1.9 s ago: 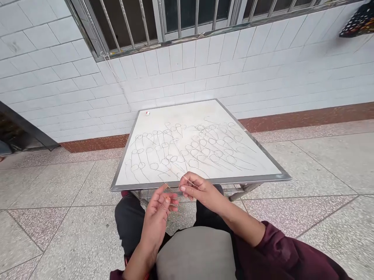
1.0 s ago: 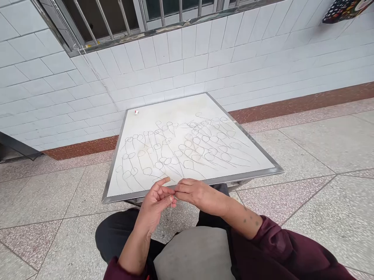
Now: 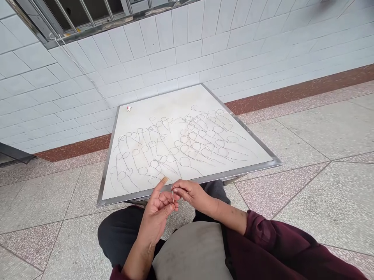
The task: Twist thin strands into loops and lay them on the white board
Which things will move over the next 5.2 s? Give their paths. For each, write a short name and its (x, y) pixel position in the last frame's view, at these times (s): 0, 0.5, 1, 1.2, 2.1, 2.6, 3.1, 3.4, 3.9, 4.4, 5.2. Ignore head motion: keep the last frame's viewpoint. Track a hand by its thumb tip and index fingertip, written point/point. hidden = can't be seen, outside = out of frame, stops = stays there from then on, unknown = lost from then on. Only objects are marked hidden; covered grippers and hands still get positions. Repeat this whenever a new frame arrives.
thin wire strand: (173, 196) (167, 194) (166, 199) (167, 199) (171, 198) (167, 198) (168, 197) (169, 196) (169, 197) (171, 198) (175, 198)
left hand: (174, 202)/(166, 179) (165, 199)/(154, 179) (160, 195)/(138, 179) (164, 197)/(148, 181) (166, 203)/(169, 190) (164, 199)/(164, 188) (165, 199)/(160, 185) (165, 200)/(165, 188) (163, 200)/(166, 183) (163, 200)/(169, 184) (155, 200)/(151, 182)
right hand: (174, 189)/(173, 192) (174, 191)/(170, 191) (169, 205)/(170, 207) (170, 205)/(169, 208) (171, 201)/(172, 206) (170, 198)/(169, 204) (170, 197)/(173, 201) (171, 196)/(174, 200) (177, 199)/(178, 205) (187, 201)/(183, 209) (193, 189)/(191, 204)

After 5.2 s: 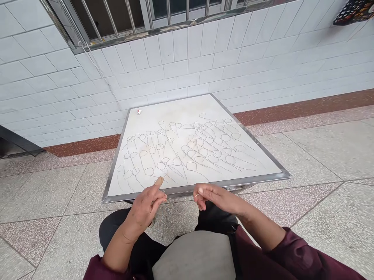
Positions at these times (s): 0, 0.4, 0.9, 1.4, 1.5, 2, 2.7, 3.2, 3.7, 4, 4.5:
thin wire strand: (182, 198) (178, 197) (178, 196) (178, 191) (178, 191) (177, 190) (175, 193) (176, 192) (174, 194) (171, 194) (170, 195)
left hand: (162, 198)/(161, 179) (176, 204)/(169, 180) (176, 203)/(180, 185) (172, 193)/(155, 173) (172, 192)/(157, 173) (174, 194)/(160, 176) (174, 196)/(161, 177) (174, 197)/(163, 177) (175, 199)/(164, 178) (171, 201)/(160, 181) (168, 200)/(160, 183)
right hand: (201, 190)/(198, 206) (175, 188)/(169, 196) (174, 192)/(176, 194) (181, 180)/(183, 183) (180, 181)/(182, 183) (178, 183)/(180, 188) (181, 189)/(174, 188) (181, 188)/(175, 188) (177, 187)/(175, 191) (177, 190)/(173, 193) (177, 193)/(173, 191)

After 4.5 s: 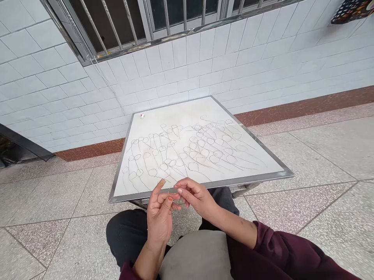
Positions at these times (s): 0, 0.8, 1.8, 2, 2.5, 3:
thin wire strand: (172, 192) (164, 192) (151, 191) (141, 191) (151, 192) (168, 196)
left hand: (170, 197)/(163, 181) (164, 192)/(158, 180) (148, 192)/(141, 182) (142, 192)/(134, 181) (150, 192)/(142, 181) (161, 193)/(155, 182)
right hand: (178, 190)/(175, 188) (172, 205)/(168, 204) (187, 221)/(186, 228) (182, 213)/(183, 219) (175, 215)/(174, 219) (176, 205)/(179, 204)

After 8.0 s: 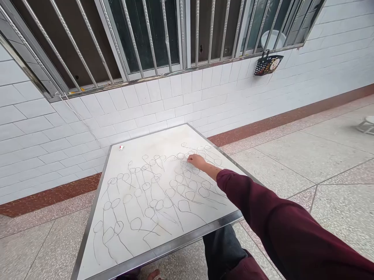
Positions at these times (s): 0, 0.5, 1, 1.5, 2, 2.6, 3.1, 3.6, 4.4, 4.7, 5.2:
thin wire strand: (186, 161) (191, 161) (181, 177) (155, 250) (155, 251) (166, 251) (171, 251) (157, 262) (161, 262) (157, 264) (151, 261)
right hand: (187, 161)/(188, 160) (191, 159)/(191, 159) (182, 174)/(181, 177) (162, 248)/(158, 254) (167, 246)/(161, 241) (171, 230)/(166, 234) (173, 227)/(167, 226) (172, 258)/(161, 257) (172, 274)/(164, 248) outside/(170, 263) (166, 275)/(165, 265)

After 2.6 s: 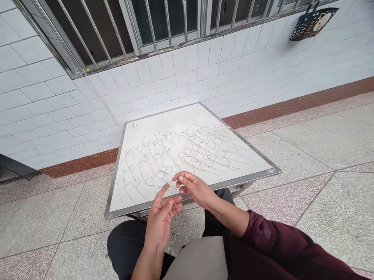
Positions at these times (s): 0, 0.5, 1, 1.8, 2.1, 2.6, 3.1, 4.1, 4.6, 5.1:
thin wire strand: (174, 191) (178, 193) (167, 198) (170, 200) (167, 200) (163, 198) (167, 206) (169, 202) (169, 203) (173, 208)
left hand: (173, 198)/(168, 185) (180, 203)/(177, 189) (155, 197)/(157, 187) (162, 203)/(158, 188) (161, 204)/(154, 187) (162, 205)/(154, 188) (165, 207)/(160, 190) (166, 205)/(164, 186) (167, 206)/(167, 186) (168, 212)/(172, 189)
right hand: (179, 177)/(174, 181) (180, 176)/(175, 177) (179, 195)/(170, 196) (177, 209)/(172, 194) (177, 214)/(176, 203) (173, 208)/(172, 204) (170, 213)/(170, 212) (172, 201)/(173, 205) (172, 202)/(173, 205) (181, 206)/(179, 213)

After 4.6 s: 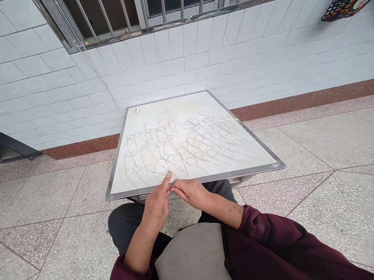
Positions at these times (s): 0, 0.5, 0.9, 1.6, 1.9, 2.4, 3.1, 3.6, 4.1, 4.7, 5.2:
thin wire strand: (170, 189) (174, 194) (174, 197) (172, 187) (172, 184) (177, 186) (173, 190) stops
left hand: (168, 192)/(169, 173) (169, 197)/(174, 176) (170, 201)/(178, 178) (169, 192)/(174, 170) (165, 185)/(150, 169) (172, 188)/(156, 171) (167, 189)/(151, 174) (171, 191)/(157, 177) (166, 192)/(155, 179) (171, 194)/(159, 178) (173, 194)/(161, 178)
right hand: (173, 189)/(174, 191) (181, 192)/(179, 199) (181, 197)/(178, 205) (172, 187)/(176, 192) (178, 179)/(180, 185) (178, 182)/(180, 189) (175, 193)/(177, 194) (176, 187)/(173, 185) (177, 185)/(174, 183) (176, 191)/(175, 186) (177, 191)/(177, 184)

